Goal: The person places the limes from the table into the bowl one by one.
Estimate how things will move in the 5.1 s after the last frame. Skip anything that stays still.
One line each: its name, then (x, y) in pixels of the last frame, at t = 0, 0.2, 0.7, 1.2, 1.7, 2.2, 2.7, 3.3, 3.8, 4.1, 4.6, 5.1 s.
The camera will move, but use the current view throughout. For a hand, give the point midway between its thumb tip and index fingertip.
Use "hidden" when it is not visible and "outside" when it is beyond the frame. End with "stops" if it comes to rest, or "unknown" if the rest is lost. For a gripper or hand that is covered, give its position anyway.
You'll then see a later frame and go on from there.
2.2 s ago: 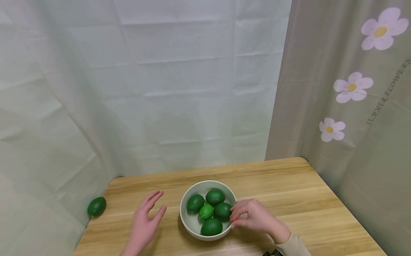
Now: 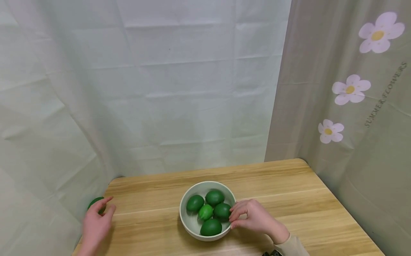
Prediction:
dark green lime: (96, 206) (96, 206) (97, 206) (98, 206) (100, 206) (103, 206) (105, 206) (105, 206) (105, 206) (107, 206) (120, 201) (145, 195)
left hand: (104, 201) (100, 197) (97, 198) (94, 201) (94, 200) (97, 201) (99, 203) (99, 203) (99, 203) (101, 204) (116, 199) (141, 195)

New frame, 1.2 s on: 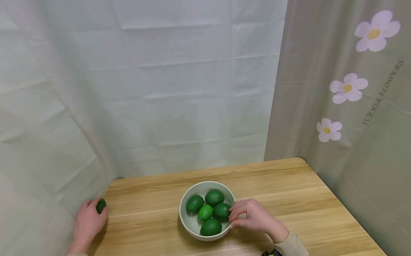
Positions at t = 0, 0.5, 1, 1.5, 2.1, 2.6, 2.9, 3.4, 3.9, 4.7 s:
dark green lime: (98, 208) (100, 207) (103, 207) (105, 208) (105, 207) (105, 208) (107, 208) (120, 202) (144, 195) (186, 206)
left hand: (94, 203) (94, 201) (97, 202) (99, 204) (99, 205) (99, 204) (101, 205) (116, 200) (141, 196) (181, 208)

